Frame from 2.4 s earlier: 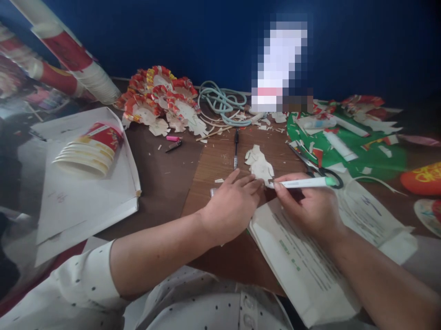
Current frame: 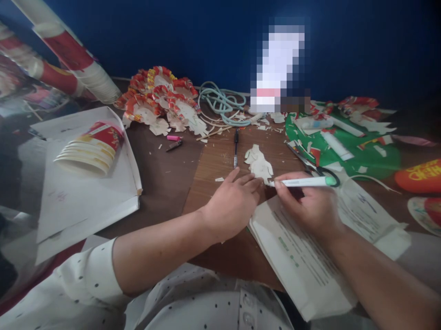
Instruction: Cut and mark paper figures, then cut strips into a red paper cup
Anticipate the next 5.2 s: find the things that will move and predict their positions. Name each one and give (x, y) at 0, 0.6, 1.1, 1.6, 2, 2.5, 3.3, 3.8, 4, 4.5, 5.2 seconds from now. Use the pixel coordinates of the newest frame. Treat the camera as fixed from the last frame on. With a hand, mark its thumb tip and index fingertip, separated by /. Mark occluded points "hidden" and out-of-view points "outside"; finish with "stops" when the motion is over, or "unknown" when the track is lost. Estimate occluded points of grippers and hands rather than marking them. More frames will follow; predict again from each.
white paper figure cutout: (258, 164) (263, 155) (263, 133) (263, 134) stops
white marker with green end: (305, 182) (326, 163) (323, 133) (296, 141) (294, 143) (293, 142) (294, 143) (298, 143) (293, 143) stops
left hand: (255, 200)/(264, 189) (255, 182)/(262, 175) (254, 157)/(263, 151) (252, 160)/(260, 156) stops
right hand: (278, 183)/(277, 181) (298, 161)/(296, 157) (296, 133)/(293, 135) (276, 143)/(275, 145) (275, 145)/(273, 146) (274, 146)/(274, 147) (274, 146)/(274, 147) (275, 144)/(276, 145) (273, 146)/(273, 148) stops

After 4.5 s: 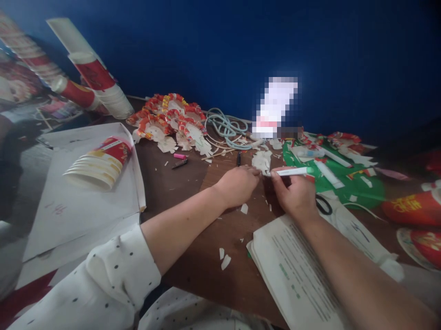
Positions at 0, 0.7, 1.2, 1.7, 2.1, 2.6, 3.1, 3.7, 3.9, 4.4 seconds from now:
left hand: (253, 184)/(259, 181) (252, 184)/(258, 182) (252, 180)/(259, 175) (251, 178)/(255, 176) (250, 178)/(255, 176) (250, 176)/(260, 170) stops

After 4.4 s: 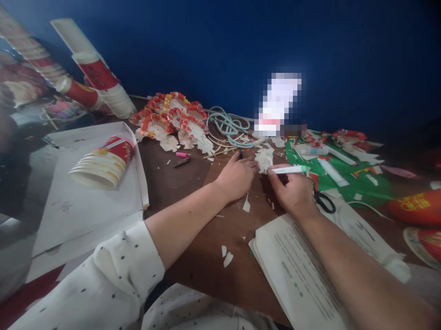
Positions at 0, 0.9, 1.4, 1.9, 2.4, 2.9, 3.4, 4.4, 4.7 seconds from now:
right hand: (269, 171)/(269, 170) (268, 171)/(268, 170) (268, 171)/(268, 170) (267, 171)/(268, 170) (267, 171)/(267, 170) (266, 171)/(266, 170) (272, 170)/(272, 171) (273, 171)/(278, 165) (271, 172)/(275, 166)

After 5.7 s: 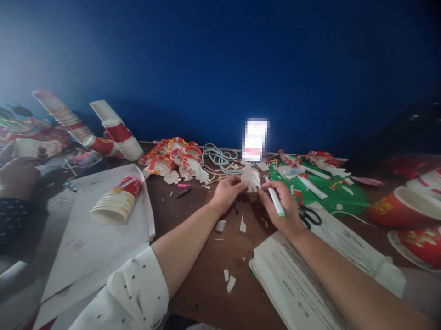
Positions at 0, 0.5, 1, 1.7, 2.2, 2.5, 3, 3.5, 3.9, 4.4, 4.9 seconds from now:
white paper figure cutout: (251, 179) (256, 183) (254, 185) (254, 184) (254, 181) (256, 182) (257, 183) (258, 185) (258, 185) (259, 185) (249, 177)
white marker with green end: (276, 201) (280, 196) (275, 201) (276, 198) (276, 194) (279, 193) (278, 195) (279, 195) (278, 195) (278, 195) (281, 193)
left hand: (250, 182)/(246, 183) (254, 186)/(251, 187) (254, 185)/(250, 184) (253, 188)/(254, 180) (253, 185)/(251, 180) (254, 187)/(252, 181) (256, 188)/(254, 182) (256, 190)/(254, 184) (256, 190)/(254, 184) (255, 186)/(251, 185) (243, 176)/(241, 176)
right hand: (261, 191)/(265, 187) (262, 188)/(268, 184) (259, 193)/(263, 188) (261, 191)/(266, 185) (265, 188)/(269, 181) (265, 187)/(270, 181) (265, 188)/(269, 182) (266, 188)/(270, 181) (264, 189)/(269, 182) (265, 188)/(270, 182) (278, 191)/(277, 180)

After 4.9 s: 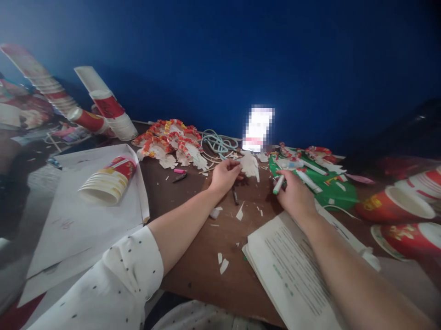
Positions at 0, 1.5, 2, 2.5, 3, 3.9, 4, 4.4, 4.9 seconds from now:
white paper figure cutout: (249, 166) (246, 157) (243, 151) (251, 156) (254, 159) (255, 163) (256, 163) (259, 165) (259, 165)
white marker with green end: (279, 184) (252, 181) (252, 181) (252, 181) (252, 181) (252, 181) (252, 181) (252, 181) hidden
black-handled scissors: hidden (274, 182) (260, 191) (257, 186) (258, 180) (262, 183) (262, 184) stops
left hand: (243, 165)/(241, 165) (240, 160)/(237, 160) (240, 158)/(238, 159) (247, 163)/(244, 165) (254, 166)/(247, 171) (255, 170)/(247, 173) (256, 170)/(248, 174) (256, 172)/(248, 175) (257, 173)/(251, 176)
right hand: (276, 182)/(277, 171) (274, 187)/(269, 177) (255, 199)/(251, 186) (254, 193)/(253, 180) (258, 188)/(254, 180) (262, 189)/(257, 183) stops

